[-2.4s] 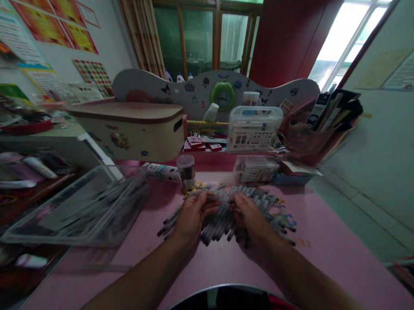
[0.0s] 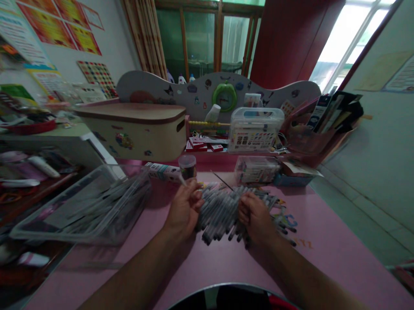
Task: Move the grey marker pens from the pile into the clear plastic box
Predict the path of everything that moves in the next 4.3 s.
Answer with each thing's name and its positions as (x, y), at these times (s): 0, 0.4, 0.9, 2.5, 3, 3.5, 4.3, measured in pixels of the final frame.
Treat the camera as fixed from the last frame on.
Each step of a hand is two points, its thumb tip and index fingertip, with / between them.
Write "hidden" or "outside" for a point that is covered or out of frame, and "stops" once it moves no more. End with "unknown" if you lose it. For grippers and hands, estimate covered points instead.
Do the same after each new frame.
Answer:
grey marker pen: (184, 183) (210, 219) (223, 241) hidden hidden hidden hidden
left hand: (194, 180)/(194, 182) (215, 199)/(215, 205) (230, 219)/(230, 215) (143, 194)/(151, 187) (175, 211)/(178, 208) (189, 209)/(198, 207) (225, 201)/(227, 209)
right hand: (239, 199)/(244, 207) (234, 208)/(233, 205) (225, 224)/(214, 212) (233, 207)/(227, 206) (231, 209)/(226, 209) (226, 214)/(224, 194) (223, 211)/(214, 219)

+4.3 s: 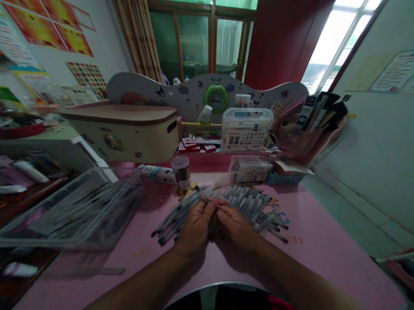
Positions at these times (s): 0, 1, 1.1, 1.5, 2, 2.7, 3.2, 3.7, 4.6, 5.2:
grey marker pen: (211, 202) (207, 203) (207, 203) (198, 195) (204, 221) (200, 204) (200, 203) (200, 203) (197, 202) (187, 192)
left hand: (217, 201)/(219, 209) (217, 205)/(218, 212) (216, 204)/(218, 209) (206, 195)/(207, 198) (215, 210)/(217, 213) (208, 198)/(212, 200) (208, 197)/(211, 201) (206, 198)/(209, 201) (201, 197)/(205, 201) (200, 191)/(197, 191)
right hand: (215, 210)/(206, 219) (214, 212)/(208, 228) (213, 212)/(206, 226) (219, 206)/(219, 210) (224, 195)/(228, 214) (225, 196)/(227, 205) (224, 198)/(227, 209) (221, 201)/(226, 212) (220, 207)/(224, 214) (220, 204)/(223, 212)

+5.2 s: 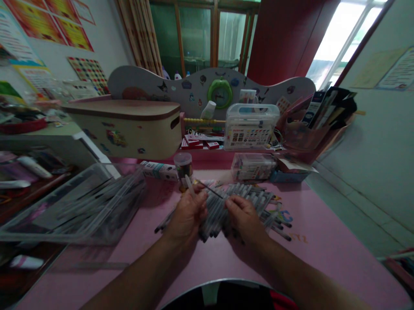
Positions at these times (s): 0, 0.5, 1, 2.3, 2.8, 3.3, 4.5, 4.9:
grey marker pen: (191, 189) (217, 222) (213, 212) hidden hidden hidden hidden hidden
left hand: (204, 188)/(200, 188) (220, 213)/(225, 213) (220, 214)/(222, 208) unknown
right hand: (224, 201)/(227, 210) (225, 215)/(218, 211) (219, 215)/(214, 211) (226, 214)/(218, 211) (226, 214)/(218, 212) (226, 215)/(217, 212) (225, 213)/(218, 212) (217, 218)/(213, 202)

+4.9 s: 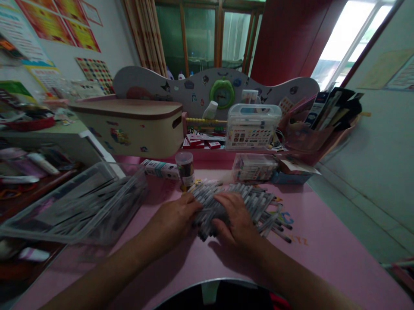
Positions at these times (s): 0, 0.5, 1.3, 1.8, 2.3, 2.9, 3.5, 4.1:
grey marker pen: hidden (215, 193) (209, 195) (212, 197) (210, 197) (211, 197) (206, 194) (204, 226)
left hand: (193, 212)/(201, 212) (219, 197)/(221, 191) (218, 199)/(219, 203) (220, 201)/(220, 207) (217, 200)/(217, 204) (220, 200)/(220, 207) (213, 195)/(214, 201) (219, 218)/(226, 220)
right hand: (216, 217)/(212, 201) (222, 206)/(212, 206) (216, 208)/(209, 217) (218, 210)/(220, 224) (218, 209)/(220, 219) (218, 209)/(219, 221) (214, 211)/(213, 219) (226, 196)/(234, 215)

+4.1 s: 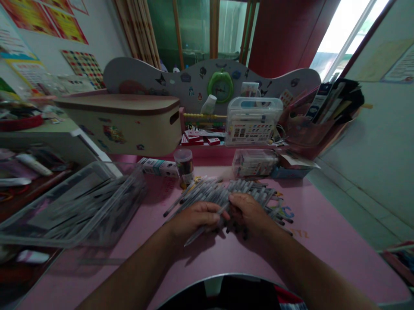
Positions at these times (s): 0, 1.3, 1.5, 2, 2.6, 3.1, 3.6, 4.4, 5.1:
grey marker pen: (206, 224) (203, 197) (201, 196) (203, 196) (199, 194) (184, 187) (159, 179) (207, 205) (211, 227)
thin black pen refill: hidden hidden hidden hidden hidden (209, 201) (220, 189) hidden hidden
left hand: (221, 215)/(228, 216) (214, 195)/(215, 195) (213, 192)/(214, 195) (213, 192)/(213, 194) (209, 192)/(209, 195) (192, 182)/(198, 191) (175, 177)/(177, 179) (216, 205)/(214, 206) (219, 209)/(220, 195)
right hand: (228, 193)/(236, 212) (228, 193)/(233, 211) (226, 198)/(232, 213) (228, 192)/(229, 208) (223, 201)/(227, 212) (222, 203)/(224, 214) (226, 197)/(229, 207) (228, 209)/(225, 201) (217, 216)/(205, 206)

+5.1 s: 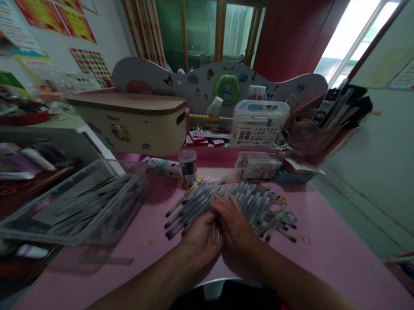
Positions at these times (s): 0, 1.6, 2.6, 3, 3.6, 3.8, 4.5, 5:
grey marker pen: hidden hidden hidden hidden (217, 197) (217, 197) (217, 197) (212, 221)
left hand: (222, 211)/(223, 198) (108, 183)/(103, 168) (180, 200)/(178, 199) (206, 210)/(213, 210) (224, 202)/(229, 203) (225, 203)/(226, 204) (221, 202)/(225, 206) (227, 208)/(225, 200)
right hand: (220, 218)/(209, 208) (235, 204)/(226, 197) (232, 207)/(225, 199) (222, 213)/(216, 198) (223, 212)/(215, 212) (223, 210)/(217, 215) (220, 214)/(212, 220) (235, 191)/(236, 206)

